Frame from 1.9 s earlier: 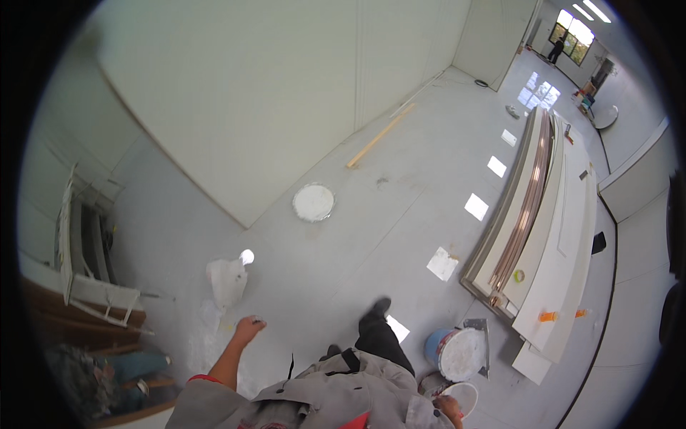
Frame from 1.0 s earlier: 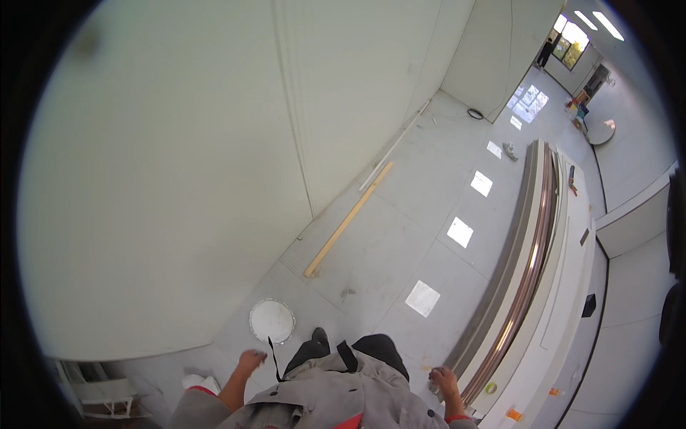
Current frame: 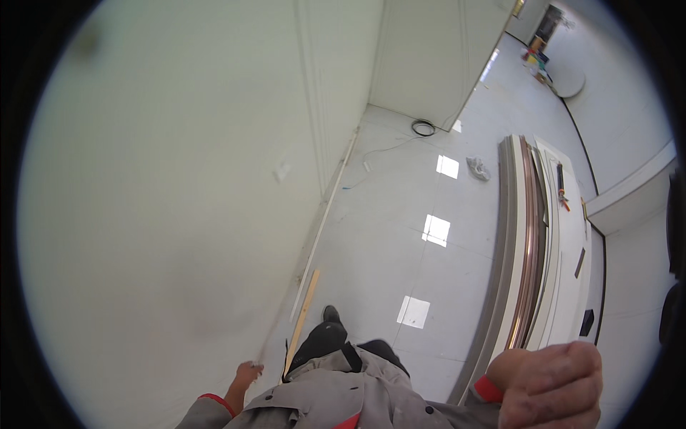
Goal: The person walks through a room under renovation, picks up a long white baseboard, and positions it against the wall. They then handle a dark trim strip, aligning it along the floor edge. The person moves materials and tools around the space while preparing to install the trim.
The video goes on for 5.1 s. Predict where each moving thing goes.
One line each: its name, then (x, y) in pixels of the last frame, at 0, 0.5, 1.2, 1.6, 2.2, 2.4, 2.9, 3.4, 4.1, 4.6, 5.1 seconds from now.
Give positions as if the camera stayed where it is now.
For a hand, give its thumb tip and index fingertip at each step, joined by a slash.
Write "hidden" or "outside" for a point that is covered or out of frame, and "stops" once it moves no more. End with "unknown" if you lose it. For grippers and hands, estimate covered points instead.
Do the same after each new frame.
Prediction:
long white trim strip: (326, 214) (326, 214) (326, 214) (326, 214) (326, 214) (326, 214) (326, 214) (326, 214) (348, 216) (361, 205) (348, 190)
copper-colored trim strip: hidden (353, 146) (353, 146) (353, 146) (353, 146) (353, 146) (353, 146) (353, 146) (353, 146) (388, 168) (378, 178)
short white trim offcut: hidden hidden hidden (356, 129) (359, 136) (363, 140) (373, 148) stops
small white scrap: hidden hidden hidden hidden (357, 130) (357, 130) (355, 134) (369, 135) (354, 157) stops
left hand: (262, 367)/(261, 370) (291, 248)/(291, 253) (356, 154)/(349, 157) (361, 147)/(353, 141) (362, 147)/(356, 144) (363, 150)/(358, 148) (358, 135)/(357, 138) (372, 137)/(371, 140) (366, 183)/(356, 180) (378, 189)/(378, 190) (353, 174)/(348, 170)
right hand: outside (432, 141)/(430, 141) (380, 157)/(380, 159) (372, 168)/(372, 170) (376, 150)/(374, 149) (376, 146)/(374, 146) (376, 144)/(373, 144) (378, 143)/(376, 143) (378, 149)/(375, 150) (372, 150)/(366, 149) (366, 165)/(357, 163)

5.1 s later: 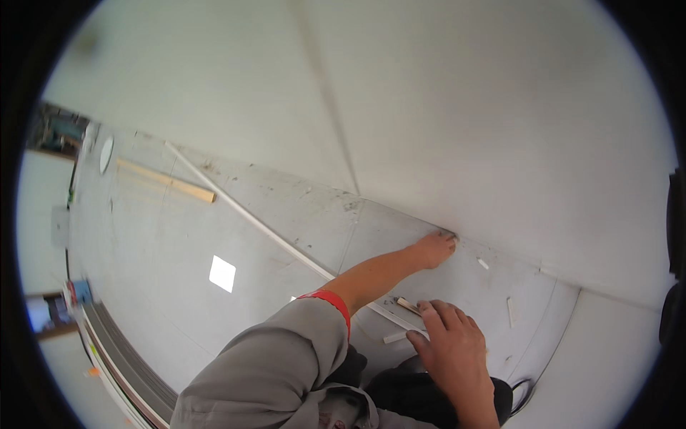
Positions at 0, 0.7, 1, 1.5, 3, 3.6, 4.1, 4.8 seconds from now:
long white trim strip: (319, 269) (263, 243) (261, 258) (266, 277) stops
wooden batten: (164, 179) (164, 179) (169, 178) (138, 226) (504, 308) stops
medium white trim strip with dark edge: (560, 278) (560, 278) (560, 278) (560, 278) (545, 262) (544, 262) (548, 268) (563, 302)
left hand: (442, 263)/(452, 252) (251, 239)/(248, 229) (238, 224)/(230, 218) (186, 280)/(181, 274) (559, 236)/(575, 238) (561, 234)/(577, 237) (573, 238)/(583, 242) (563, 225)/(579, 235)
right hand: (419, 337)/(431, 307) (437, 306)/(443, 286) (476, 311)/(482, 294) (511, 313)/(512, 313) (559, 271)/(561, 270) (559, 269)/(560, 272) (548, 280)/(550, 275) (545, 312)/(549, 311)

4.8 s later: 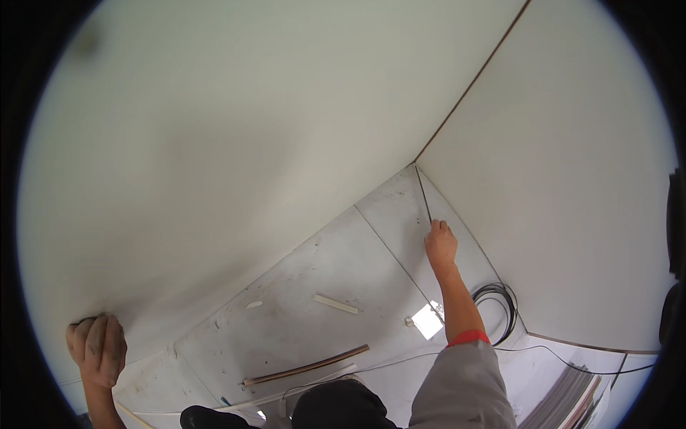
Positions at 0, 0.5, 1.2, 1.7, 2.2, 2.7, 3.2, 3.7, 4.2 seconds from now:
medium white trim strip with dark edge: (428, 211) (413, 215) (346, 299) (316, 308) (319, 290) (320, 300) (265, 338) (269, 346) (259, 319)
left hand: (107, 325)/(108, 321) (104, 328)/(103, 323) (101, 335)/(97, 324) (114, 300)/(118, 301) (124, 310)/(121, 307) (161, 358)/(159, 357) outside (216, 409)/(209, 401) (205, 419)/(203, 415)
right hand: (431, 235)/(434, 229) (421, 234)/(420, 232) (371, 294)/(365, 286) (332, 324)/(325, 314) (335, 309)/(324, 299) (341, 302)/(328, 290) (284, 343)/(268, 332) (276, 347)/(269, 345) (262, 331)/(257, 327)

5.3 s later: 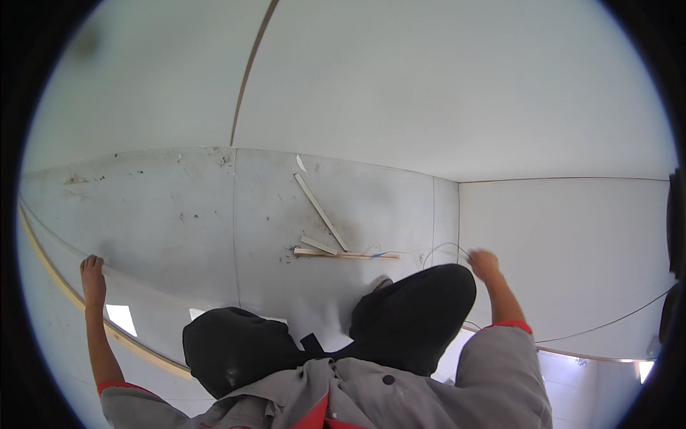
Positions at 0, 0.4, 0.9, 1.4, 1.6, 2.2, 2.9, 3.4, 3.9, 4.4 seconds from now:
long white trim strip: (107, 270) (115, 260) (115, 260) (115, 260) (115, 260) (115, 260) (101, 326) (74, 354) stops
copper-colored trim strip: (346, 255) (346, 255) (333, 260) (224, 296) (142, 307) (122, 416) stops
medium white trim strip with dark edge: (320, 212) (320, 212) (314, 209) (352, 201) (330, 201) (354, 233) (312, 190) (304, 196) (296, 201) (280, 217)
left hand: (96, 271)/(99, 263) (215, 232)/(219, 213) (301, 262)/(303, 257) (156, 299)/(159, 294) (122, 355)/(119, 349) (156, 331)/(141, 316) (120, 336)/(120, 330) (125, 376)/(119, 373) (123, 365)/(116, 364) (122, 362)/(117, 362)
right hand: (468, 260)/(473, 261) (481, 253)/(484, 250) (321, 230)/(327, 222) (349, 213)/(354, 206) (322, 216)/(327, 207) (349, 238)/(357, 230) (315, 200)/(312, 192) (264, 210)/(259, 203) (289, 224)/(289, 214) (272, 221)/(285, 204)

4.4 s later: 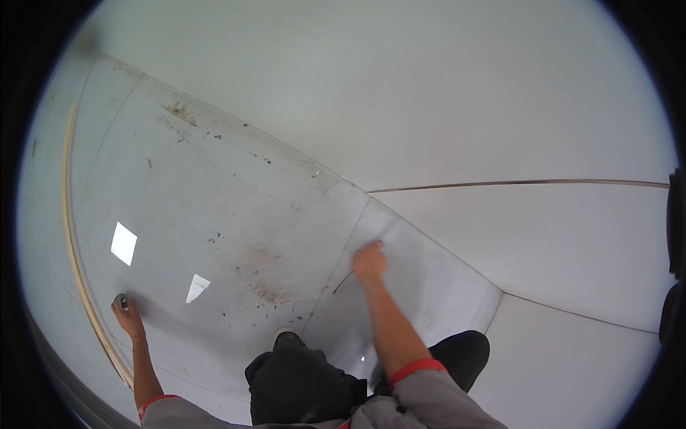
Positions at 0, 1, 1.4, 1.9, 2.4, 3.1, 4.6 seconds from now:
long white trim strip: (75, 231) (75, 231) (75, 231) (75, 231) (75, 231) (75, 231) (48, 250)
wooden batten: (70, 241) (70, 241) (70, 241) (70, 241) (70, 241) (70, 241) (64, 256)
medium white trim strip with dark edge: (367, 255) (234, 236) (230, 228) (225, 218) (301, 129) (241, 148) (145, 105)
left hand: (128, 300)/(122, 295) (128, 300)/(123, 295) (127, 300)/(121, 295) (130, 302)/(124, 297) (130, 299)/(124, 293) (136, 307)/(127, 300) (87, 253)/(74, 254)
right hand: (361, 256)/(378, 246) (287, 236)/(284, 212) (254, 298)/(253, 290) (254, 232)/(250, 225) (337, 145)/(335, 139) (267, 160)/(266, 157) (163, 109)/(162, 105)

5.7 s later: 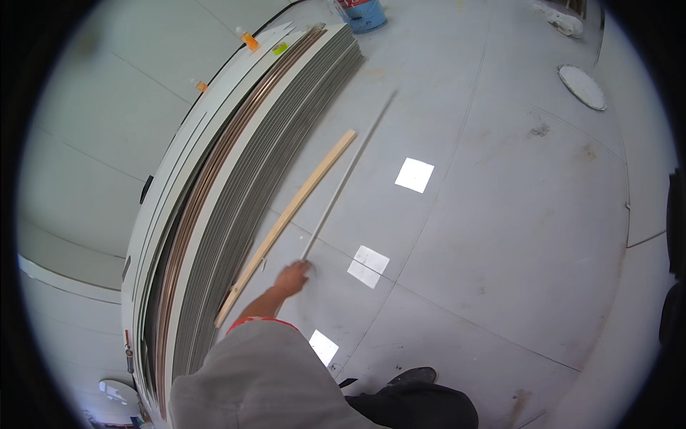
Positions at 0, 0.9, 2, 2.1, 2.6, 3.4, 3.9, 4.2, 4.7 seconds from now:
medium white trim strip with dark edge: (587, 354) (512, 421) (564, 396) (574, 373) (584, 342) (572, 370) (580, 363) (592, 303) (612, 288)
left hand: (308, 276)/(309, 258) (294, 231)/(290, 222) (461, 231)/(465, 214) (460, 232)/(464, 213) (460, 238)/(466, 219) (457, 237)/(462, 219) (454, 238)/(461, 220) (455, 238)/(462, 220) (457, 243)/(464, 224)
right hand: outside (507, 420)/(511, 423) (555, 406)/(556, 407) (567, 381)/(569, 381) (575, 355)/(571, 356) (566, 378)/(570, 379) (577, 371)/(578, 371) (588, 313)/(588, 312) (606, 296)/(607, 294)

